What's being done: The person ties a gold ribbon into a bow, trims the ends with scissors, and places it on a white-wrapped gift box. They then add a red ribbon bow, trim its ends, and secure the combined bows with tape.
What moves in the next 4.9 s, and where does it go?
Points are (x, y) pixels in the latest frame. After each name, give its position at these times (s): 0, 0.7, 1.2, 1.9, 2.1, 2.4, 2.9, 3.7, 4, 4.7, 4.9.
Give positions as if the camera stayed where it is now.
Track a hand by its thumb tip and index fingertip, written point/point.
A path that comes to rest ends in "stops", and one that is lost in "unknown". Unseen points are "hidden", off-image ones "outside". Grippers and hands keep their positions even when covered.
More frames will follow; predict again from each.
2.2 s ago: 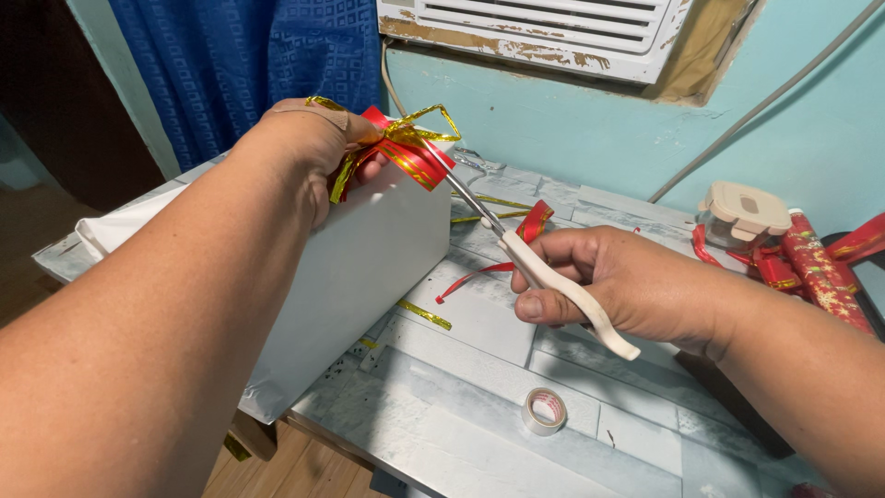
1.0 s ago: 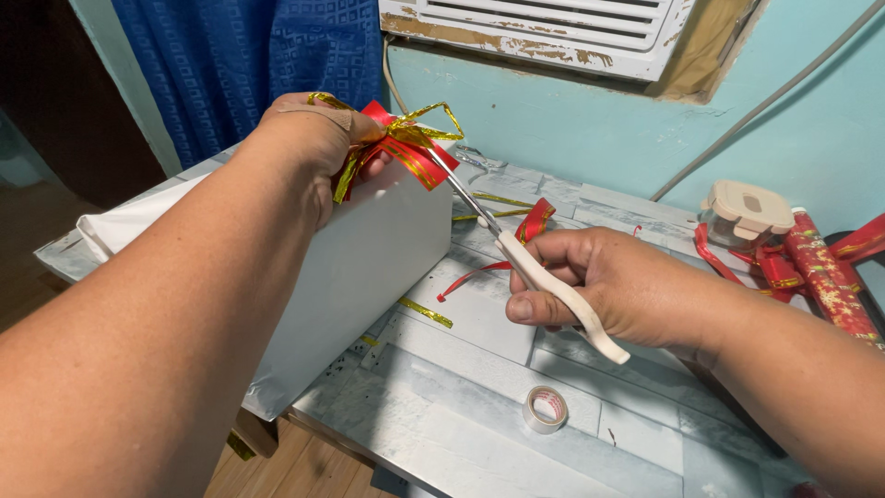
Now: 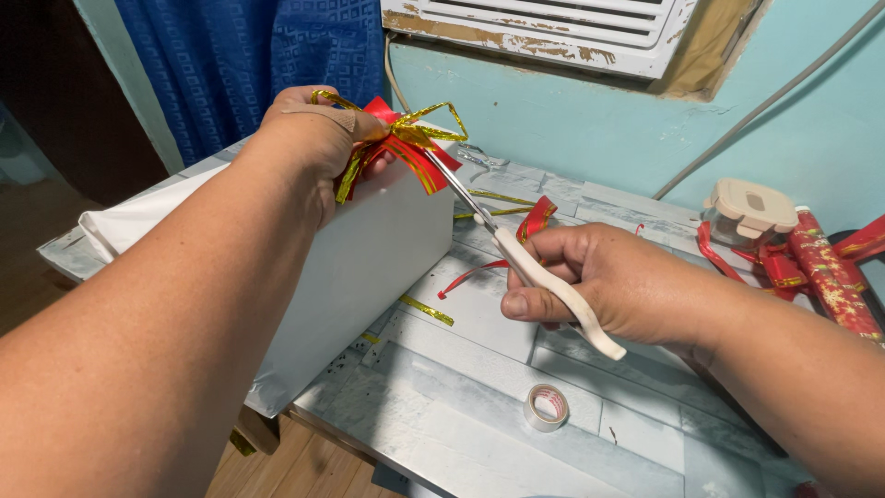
white-handled scissors: (512, 246) (509, 250) (524, 271) (509, 274) (508, 266) (505, 261) (506, 261) (504, 259) stops
left hand: (384, 121)/(365, 106) (384, 124)/(351, 95) (379, 120)/(379, 127) (374, 116)/(382, 131) (375, 117)/(384, 129) (381, 117)/(388, 125) (382, 117)/(387, 124) (379, 116)/(382, 122) (387, 116)/(387, 123) (387, 121)/(377, 117) (384, 123)/(366, 110)
right hand: (506, 306)/(513, 302) (501, 309)/(508, 305) (526, 333)/(520, 317) (510, 331)/(505, 318) (503, 322)/(503, 311) (504, 322)/(507, 309) (506, 323)/(513, 313) (498, 319)/(513, 316) stops

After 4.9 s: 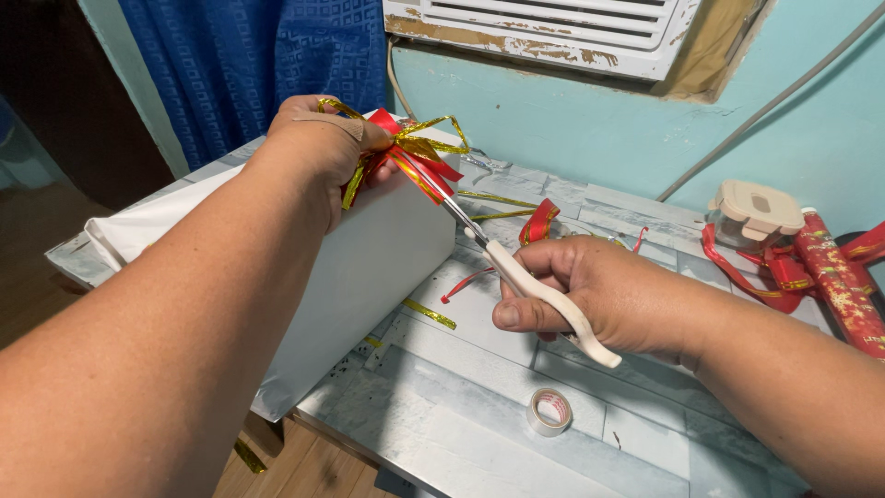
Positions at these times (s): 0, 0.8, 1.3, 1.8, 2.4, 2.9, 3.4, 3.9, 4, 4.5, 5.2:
red and gold ribbon bow: (398, 141) (401, 141) (399, 142) (400, 141) (400, 146) (400, 145) (387, 117) (407, 90) (402, 95) (392, 102) (424, 75)
white-handled scissors: (503, 259) (502, 253) (501, 254) (503, 256) (508, 256) (509, 259) (517, 262) (487, 115) (464, 101) (397, 94) (435, 71)
left hand: (386, 129)/(368, 115) (389, 127)/(352, 106) (389, 134)/(343, 103) (392, 131)/(344, 97) (394, 135)/(345, 100) (396, 136)/(346, 99) (378, 93)/(363, 94) (392, 74)/(359, 60) (388, 73)/(363, 61) (380, 85)/(352, 73) (409, 60)/(379, 49)
right hand: (499, 320)/(513, 318) (495, 310)/(506, 306) (494, 309)/(509, 306) (495, 314)/(518, 312) (501, 315)/(506, 308) (503, 316)/(510, 312) (505, 320)/(504, 292) (454, 170)/(469, 178) (425, 148)/(440, 161) (354, 134)/(376, 151) (386, 110)/(413, 128)

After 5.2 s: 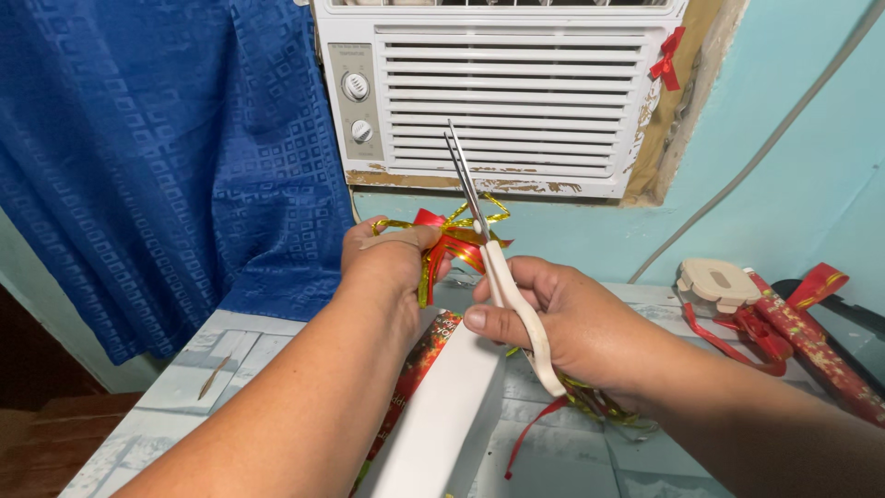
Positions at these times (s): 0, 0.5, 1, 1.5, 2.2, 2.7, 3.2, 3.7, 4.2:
red and gold ribbon bow: (445, 238) (445, 238) (454, 248) (444, 228) (453, 243) (458, 278) (432, 250) (441, 256) (437, 256)
white-handled scissors: (495, 261) (512, 255) (533, 240) (545, 222) (591, 276) (606, 345) (581, 366) (560, 367) (594, 324)
left hand: (434, 232)/(391, 219) (435, 234)/(392, 219) (450, 238)/(403, 216) (440, 215)/(415, 202) (442, 229)/(442, 234) (448, 265)/(432, 262) (424, 240)/(409, 229) (432, 247)/(426, 234) (426, 252)/(420, 237)
right hand: (465, 313)/(476, 310) (477, 301)/(494, 273) (495, 280)/(500, 290) (498, 257)/(500, 280) (539, 332)/(542, 319) (582, 415)/(588, 379) (559, 446)/(569, 384) (543, 447)/(549, 388) (567, 391)/(581, 364)

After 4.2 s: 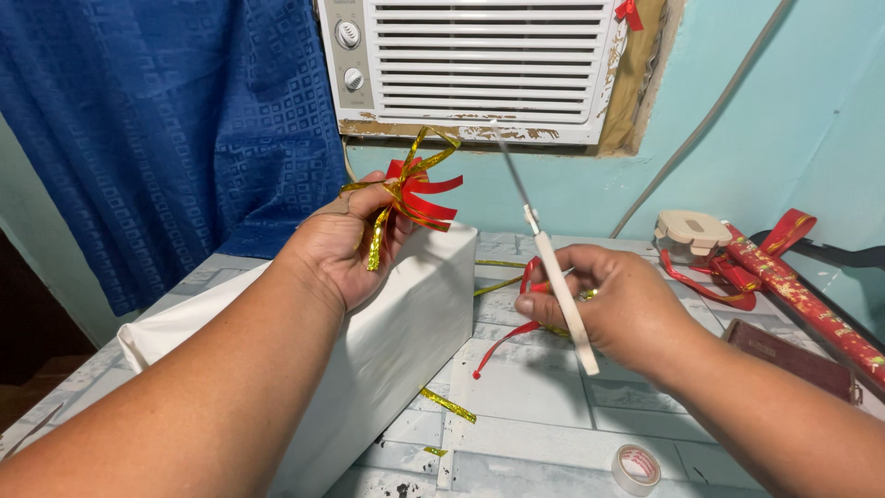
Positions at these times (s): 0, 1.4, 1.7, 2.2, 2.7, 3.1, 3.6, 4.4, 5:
red and gold ribbon bow: (404, 191) (386, 188) (393, 193) (398, 196) (392, 193) (389, 193) (390, 189) (393, 190) (460, 216)
white-handled scissors: (545, 249) (582, 285) (560, 267) (527, 267) (540, 262) (535, 267) (544, 283) (534, 249) (553, 272)
left hand: (392, 184)/(390, 174) (370, 180)/(379, 176) (383, 179)/(396, 184) (368, 190)/(399, 192) (370, 192)/(397, 188) (361, 189)/(389, 187) (377, 187)/(397, 185) (374, 190)/(387, 185) (453, 208)/(421, 191)
right hand: (517, 307)/(535, 290) (590, 357)/(579, 333) (559, 335)/(561, 286) (528, 334)/(535, 294) (541, 327)/(531, 298) (529, 324)/(538, 287) (535, 343)/(547, 288) (513, 308)/(514, 283) (542, 328)/(553, 313)

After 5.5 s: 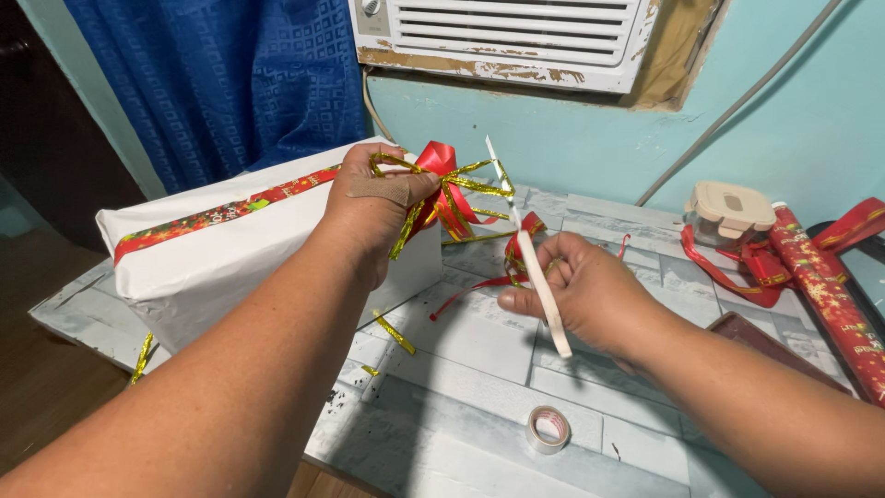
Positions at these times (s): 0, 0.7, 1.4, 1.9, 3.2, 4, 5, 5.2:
red and gold ribbon bow: (440, 187) (448, 314) (450, 363) (453, 357) (488, 431) (494, 436) (506, 450) (506, 454)
white-handled scissors: (527, 246) (554, 333) (548, 370) stops
small roll of clear tape: (548, 429) (548, 429) (548, 429) (555, 464) (525, 404) (523, 395) (532, 404) (534, 411)
left hand: (434, 175)/(405, 156) (441, 304)/(415, 274) (443, 352)/(414, 329) (447, 344)/(419, 323) (485, 430)/(508, 366) (501, 422)/(519, 396) (489, 432)/(521, 409) (487, 436)/(519, 410)
right hand: (502, 302)/(534, 281) (545, 380)/(586, 352) (579, 497)/(527, 406) outside/(557, 428) (535, 452)/(548, 407) (536, 418)/(549, 394) (549, 398)/(559, 403) (556, 402)/(560, 409)

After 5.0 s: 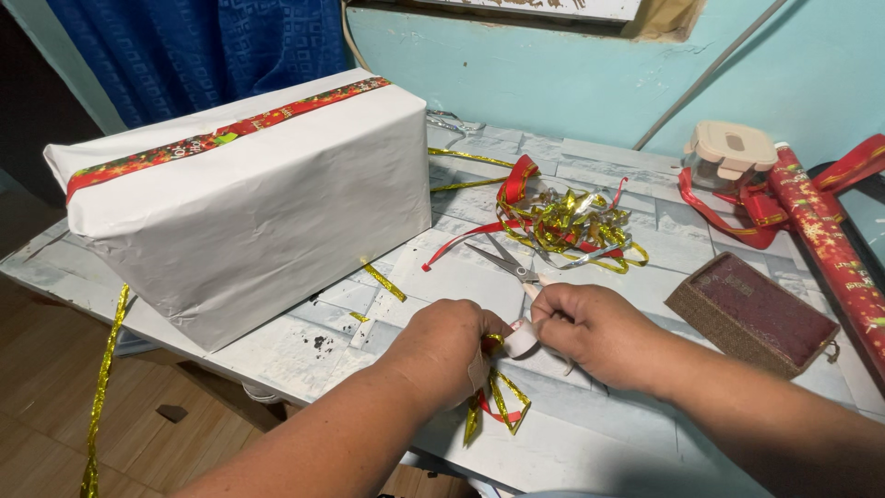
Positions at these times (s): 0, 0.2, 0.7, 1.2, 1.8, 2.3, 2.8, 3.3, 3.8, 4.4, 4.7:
red and gold ribbon bow: (492, 380) (493, 383) (485, 366) (474, 365) (473, 367) (472, 368) (473, 368) (463, 350) (462, 319) (479, 277) (479, 277)
small roll of clear tape: (519, 338) (521, 343) (515, 331) (502, 326) (486, 332) (489, 338) (490, 344) (498, 327) (521, 293) (519, 276) (518, 273)
left hand: (476, 364)/(508, 342) (474, 367)/(506, 343) (488, 355)/(503, 331) (487, 350)/(490, 333) (462, 359)/(471, 332) (463, 357)/(477, 338) (459, 364)/(486, 340) (465, 338)/(470, 306) (463, 297)/(437, 272) (472, 243)/(457, 230) (548, 275)/(528, 259)
right hand: (535, 331)/(545, 337) (542, 335)/(546, 342) (537, 308)/(540, 316) (540, 308)/(543, 304) (560, 324)/(568, 304) (500, 328)/(504, 303) (500, 341)/(506, 328) (510, 307)/(514, 315) (544, 272)/(538, 284) (535, 252)/(535, 266) (530, 260)/(531, 270)

